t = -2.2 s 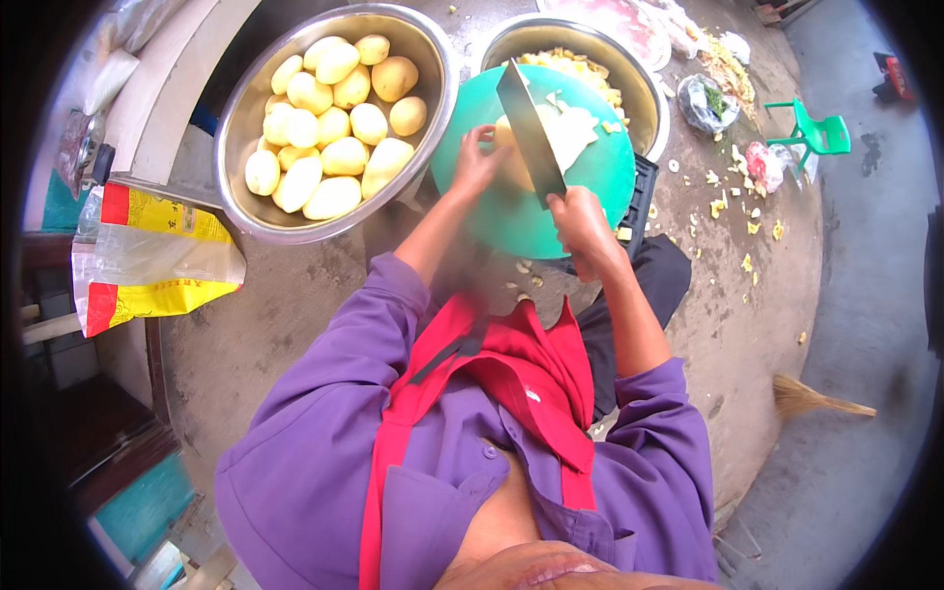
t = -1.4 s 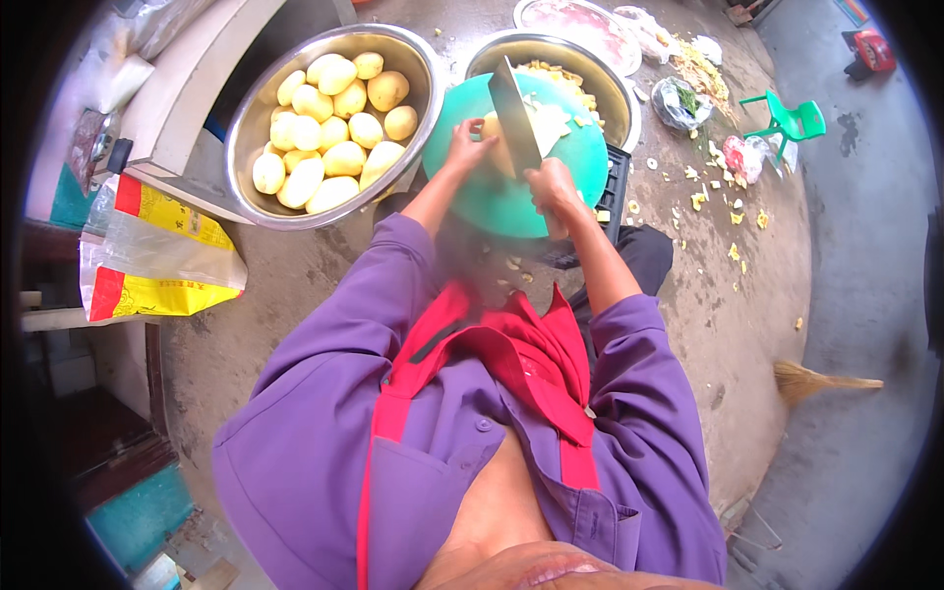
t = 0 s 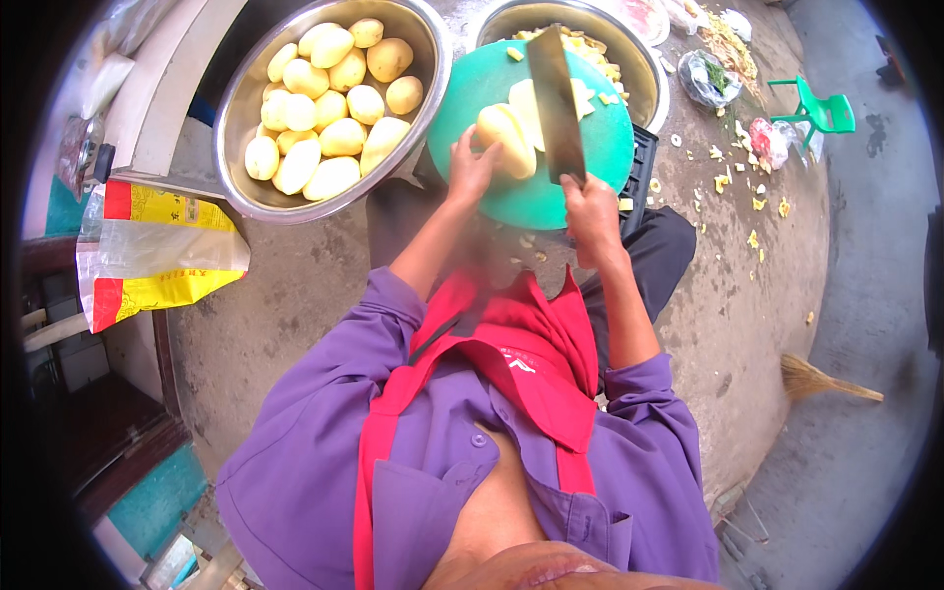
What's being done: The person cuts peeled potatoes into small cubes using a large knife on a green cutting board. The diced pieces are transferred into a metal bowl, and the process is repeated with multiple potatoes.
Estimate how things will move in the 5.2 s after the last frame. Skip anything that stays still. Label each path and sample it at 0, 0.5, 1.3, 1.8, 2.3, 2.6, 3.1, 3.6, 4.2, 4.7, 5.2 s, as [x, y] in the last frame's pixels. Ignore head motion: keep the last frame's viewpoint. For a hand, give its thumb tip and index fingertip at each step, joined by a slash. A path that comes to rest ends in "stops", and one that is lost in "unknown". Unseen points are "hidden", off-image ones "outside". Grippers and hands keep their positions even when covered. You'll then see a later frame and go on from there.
large steel cleaver: [556, 106] [550, 148] [548, 142] [546, 126] [532, 111] [524, 114] [508, 125] [620, 122] [615, 128] [588, 116] [582, 93]
stack of potato slices: [531, 109] [531, 109] [531, 109] [531, 109] [531, 109] [531, 109] [531, 109] [567, 98] [553, 73] [536, 53] [536, 43]
left hand: [501, 146]/[475, 128] [509, 146]/[481, 122] [508, 150]/[475, 107] [527, 152]/[498, 105] [510, 146]/[492, 128] [506, 145]/[489, 128] [500, 148]/[482, 132] [566, 101]/[538, 54] [537, 104]/[541, 78] [490, 55]/[470, 39] [495, 55]/[470, 34]
right hand: [562, 174]/[564, 187] [563, 208]/[564, 220] [574, 194]/[578, 204] [561, 183]/[562, 196] [546, 174]/[545, 179] [542, 176]/[541, 184] [531, 191]/[534, 191] [612, 178]/[606, 190] [609, 187]/[600, 194] [585, 169]/[585, 184] [587, 146]/[583, 159]

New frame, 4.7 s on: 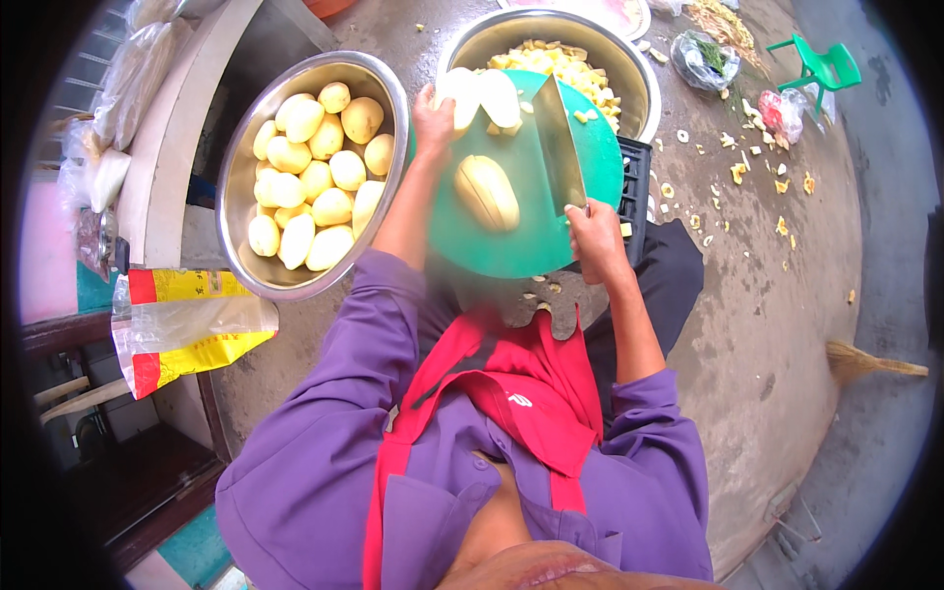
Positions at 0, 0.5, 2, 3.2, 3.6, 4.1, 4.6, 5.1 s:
large steel cleaver: [561, 145] [551, 120] [556, 82] [570, 44] [532, 102] [588, 81] [539, 87] [513, 54]
stack of potato slices: [475, 97] [468, 91] [475, 115] [521, 127] [521, 128] [522, 115] [496, 110] [488, 120]
left hand: [452, 98]/[431, 84] [458, 97]/[428, 81] [478, 108]/[470, 102] [518, 133]/[495, 123] [526, 129]/[502, 114] [550, 141]/[504, 101] [496, 136]/[486, 87] [486, 133]/[475, 105]
right hand: [567, 205]/[570, 220] [566, 178]/[566, 191] [591, 123]/[602, 135] [574, 109]/[573, 118] [552, 156]/[555, 169] [608, 145]/[606, 156] [577, 130]/[586, 138] [554, 99]/[560, 111]

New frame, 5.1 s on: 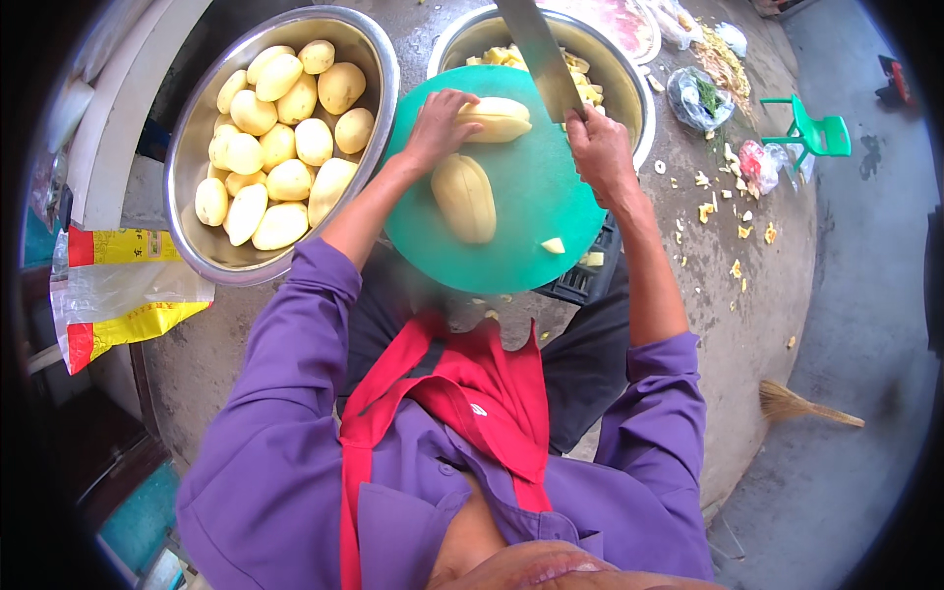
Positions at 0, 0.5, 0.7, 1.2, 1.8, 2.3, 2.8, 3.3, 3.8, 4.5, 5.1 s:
large steel cleaver: [540, 56] [514, 87] [513, 58] [501, 90] [493, 67] [524, 88] [523, 81] [509, 65] [497, 94] [484, 114] [507, 118]
stack of potato slices: [494, 119] [497, 120] [493, 120] [494, 121] [489, 120] [510, 113] [510, 115] [504, 113] [494, 116] [543, 107] [543, 107]
left hand: [480, 129]/[476, 96] [478, 122]/[481, 98] [472, 123]/[467, 100] [477, 123]/[475, 101] [469, 124]/[463, 104] [490, 123]/[499, 97] [494, 118]/[494, 100] [486, 119]/[484, 101] [483, 119]/[482, 101] [511, 206]/[455, 162] [484, 208]/[470, 164]
right hand: [570, 115]/[570, 128] [543, 135]/[553, 154] [551, 112]/[554, 132] [535, 142]/[546, 166] [530, 129]/[540, 154] [553, 143]/[565, 165] [557, 135]/[567, 159] [542, 128]/[547, 152] [529, 150]/[536, 169] [524, 169]/[533, 187] [545, 172]/[556, 189]

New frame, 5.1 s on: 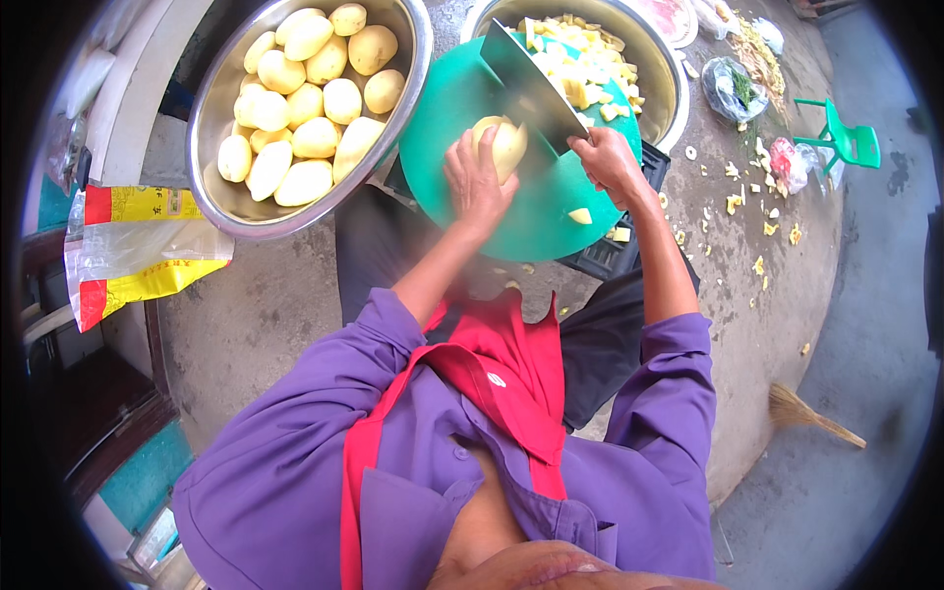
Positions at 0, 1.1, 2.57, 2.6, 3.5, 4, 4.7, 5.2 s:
large steel cleaver: [534, 86] [519, 73] [509, 112] [508, 106] [501, 153] [639, 118] [674, 90] [702, 98]
long peeled potato: [497, 149] [493, 133] [471, 138] [470, 138] [466, 137] [513, 114] hidden hidden
pile of diced potato: [580, 80] [580, 80] [580, 80] [580, 80] [580, 80] [538, 101] [560, 103] [577, 108]
left hand: [508, 175]/[496, 129] [484, 152]/[473, 104] [463, 149]/[448, 127] [462, 150]/[447, 128] [461, 159]/[439, 127] [519, 141]/[475, 81] [602, 41]/[559, 1] [569, 187]/[555, 111]
right hand: [571, 141]/[582, 160] [569, 135]/[577, 150] [562, 179]/[574, 195] [562, 177]/[574, 192] [549, 209]/[562, 223] [629, 169]/[625, 177] [659, 133]/[656, 145] [683, 132]/[683, 144]

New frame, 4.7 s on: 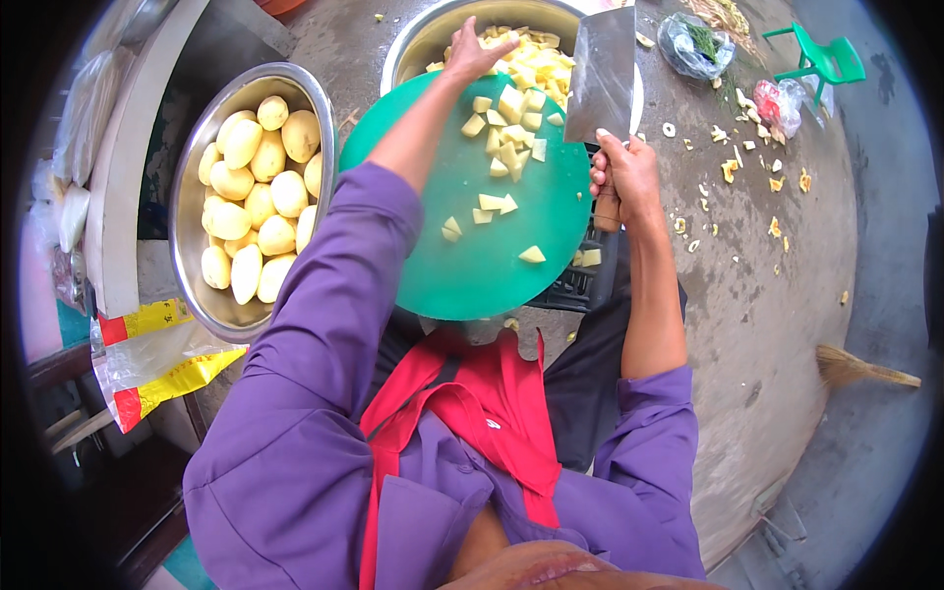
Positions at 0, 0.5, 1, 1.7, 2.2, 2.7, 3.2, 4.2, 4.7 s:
large steel cleaver: [602, 77] [637, 73] [643, 81] [619, 65] [586, 61] [512, 109] [508, 163] [460, 114] [423, 133]
round peeled potato: [230, 221] [230, 221] [230, 221] [230, 221] [230, 221] [230, 217] [274, 179] [454, 188] [448, 190]
pile of diced potato: [507, 125] [513, 131] [529, 66] [504, 54] [504, 54] [504, 54] [504, 54] hidden hidden
left hand: [521, 47]/[469, 19] [524, 219]/[478, 148] [540, 44]/[499, 15] [514, 60]/[522, 41] [515, 38]/[499, 13] [245, 203]/[211, 220] [279, 177]/[268, 160] [447, 194]/[428, 179] [436, 198]/[430, 184]
right hand: [600, 133]/[601, 148] [627, 122]/[632, 136] [634, 124]/[632, 141] [614, 121]/[619, 134] [594, 117]/[602, 134] [551, 164]/[557, 174] [530, 231]/[537, 241] [485, 204]/[491, 207] [463, 213]/[472, 221]

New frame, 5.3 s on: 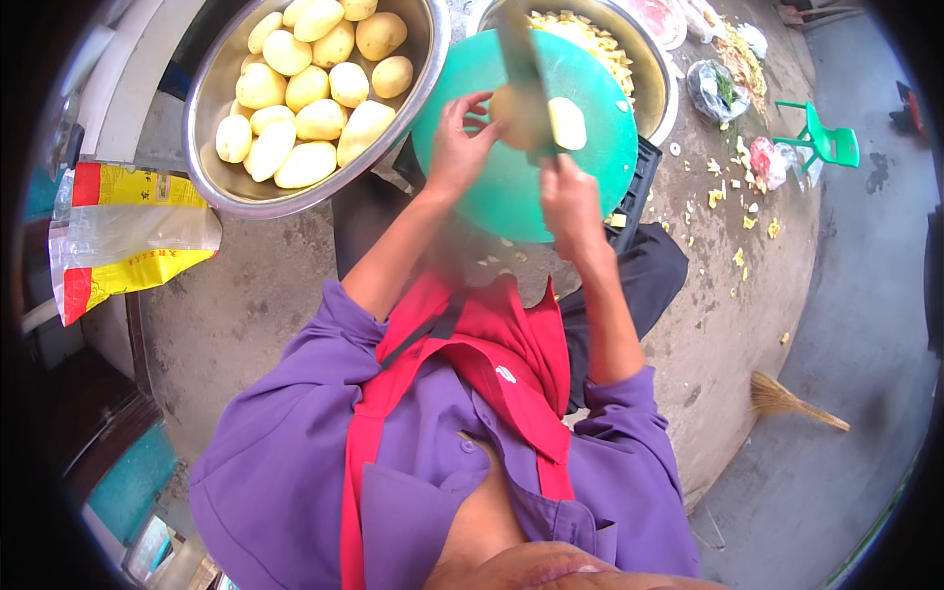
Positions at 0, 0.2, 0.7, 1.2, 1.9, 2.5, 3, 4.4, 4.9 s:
large steel cleaver: [527, 83] [504, 103] [550, 77] [570, 121] [566, 113] [535, 101] [628, 88] [577, 68] [618, 75]
round peeled potato: [518, 117] [509, 132] [508, 137] [527, 124] [536, 130] [532, 137] stops
oval potato slice: [566, 124] [566, 124] [566, 124] [566, 124] [566, 124] [566, 124] [566, 124] [550, 107] [566, 97]
left hand: [508, 122]/[489, 99] [497, 134]/[476, 111] [507, 145]/[483, 128] [522, 133]/[498, 96] [541, 146]/[509, 112] [529, 144]/[512, 119] [541, 114]/[529, 86] [541, 99]/[552, 89] [548, 105]/[569, 80]
right hand: [544, 164]/[544, 175] [527, 171]/[529, 182] [563, 157]/[561, 165] [580, 179]/[577, 191] [581, 172]/[579, 184] [557, 165]/[555, 176] [629, 153]/[621, 167] [589, 126]/[585, 140] [627, 127]/[621, 145]

